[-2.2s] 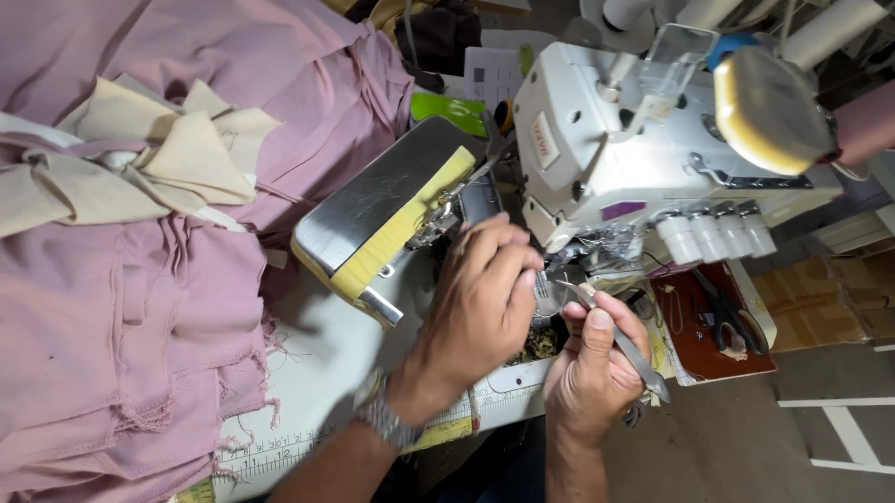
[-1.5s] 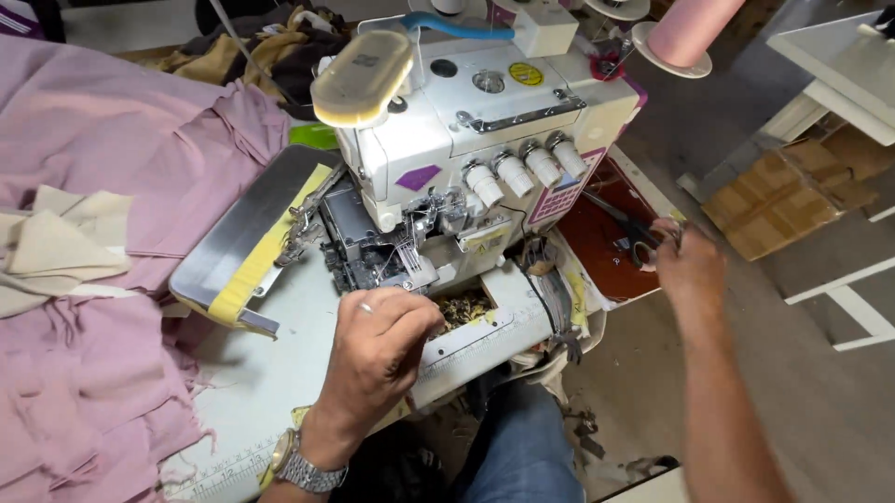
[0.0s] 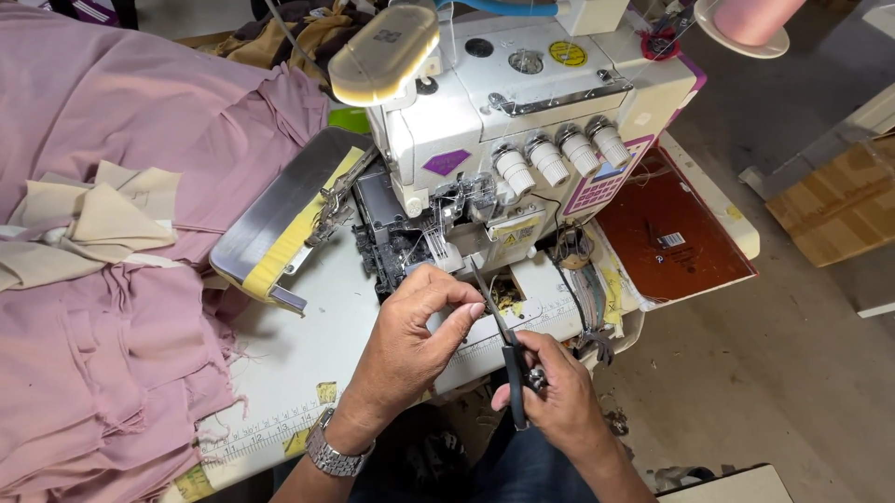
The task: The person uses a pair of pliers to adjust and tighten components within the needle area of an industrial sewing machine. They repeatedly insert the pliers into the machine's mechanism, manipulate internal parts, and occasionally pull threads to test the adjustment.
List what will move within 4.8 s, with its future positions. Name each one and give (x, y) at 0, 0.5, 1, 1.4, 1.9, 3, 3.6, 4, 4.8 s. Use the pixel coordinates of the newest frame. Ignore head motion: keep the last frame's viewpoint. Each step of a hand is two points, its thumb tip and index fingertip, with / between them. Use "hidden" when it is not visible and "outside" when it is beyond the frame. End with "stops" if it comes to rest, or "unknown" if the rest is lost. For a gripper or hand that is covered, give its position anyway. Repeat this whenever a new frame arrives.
metal tweezers: (537, 377) (712, 304) (695, 290) (507, 352) (476, 348) (484, 345) (485, 281) (481, 273) (474, 265)
black-handled scissors: (510, 356) (695, 273) (677, 231) stops
left hand: (477, 305)/(483, 307) (458, 303)/(465, 306) (426, 297)/(434, 298) (424, 285)/(435, 285) (417, 286)/(429, 280) (369, 284)/(383, 261) (399, 224)/(424, 217) (402, 222)/(432, 221) (394, 223)/(419, 219)
right hand: (495, 391)/(511, 342) (684, 307)/(705, 284) (722, 272)/(653, 264) (478, 347)/(475, 303) (455, 331)/(450, 317) (449, 319)/(439, 301) (449, 254)/(446, 232) (451, 248)/(450, 229) (448, 243)/(450, 226)

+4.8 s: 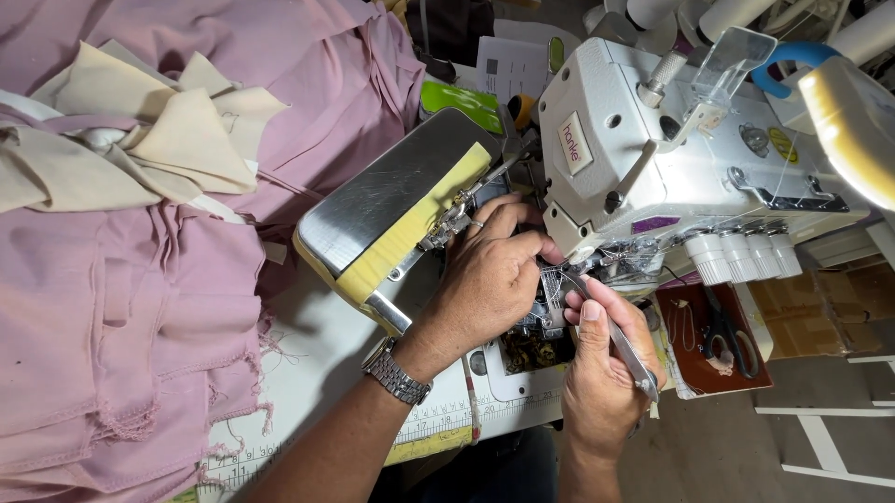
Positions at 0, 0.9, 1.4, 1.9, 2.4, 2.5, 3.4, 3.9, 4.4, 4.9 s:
metal tweezers: (618, 340) (616, 342) (613, 344) (615, 347) (614, 349) (613, 348) (656, 419) (631, 489) outside (636, 366)
left hand: (522, 256)/(550, 261) (525, 252)/(555, 257) (552, 258)/(550, 257) (556, 259)/(546, 257) (551, 255)/(547, 253) (548, 251)/(541, 255) (535, 294)/(535, 283) (521, 248)/(518, 258) (531, 198)/(496, 228) (580, 135)/(565, 107)
right hand: (592, 304)/(593, 284) (591, 307)/(592, 287) (589, 305)/(589, 287) (590, 303)/(590, 283) (587, 303)/(590, 284) (588, 303)/(589, 283) (623, 379)/(622, 350) (595, 456)/(584, 428) (629, 482)/(593, 454) (591, 364)/(591, 335)

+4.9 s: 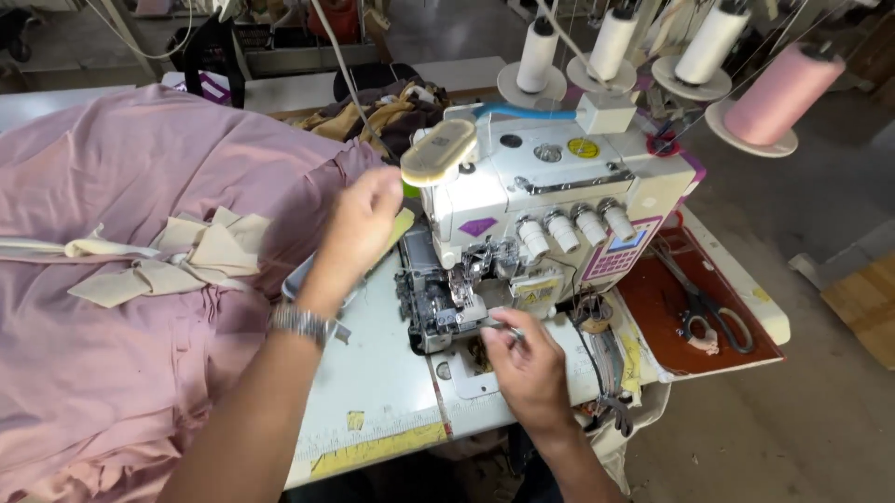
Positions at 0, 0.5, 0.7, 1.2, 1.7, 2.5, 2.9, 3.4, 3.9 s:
metal tweezers: (503, 328) (488, 297) (511, 340) (675, 227) (659, 206) hidden hidden (654, 211) (654, 211)
steel cloth plate with yellow tape: (380, 245) (380, 245) (380, 245) (400, 282) (405, 280) (415, 275) stops
narrow yellowish fabric strip: hidden hidden hidden hidden hidden (387, 323) (394, 382) (510, 348) (548, 370)
left hand: (398, 187)/(405, 173) (420, 142)/(416, 172) (401, 138)/(401, 163) (386, 295)/(352, 276) (464, 359)/(371, 310) (374, 310)/(378, 304) (386, 411)/(392, 419) (407, 385)/(414, 375) (406, 214)/(405, 224)
right hand: (490, 339)/(492, 319) (468, 309)/(470, 316) (506, 374)/(504, 326) (680, 242)/(674, 233) (663, 210)/(668, 212) (528, 378)/(528, 369) (542, 402)/(534, 397) (544, 363)/(533, 352) (582, 397)/(578, 374)

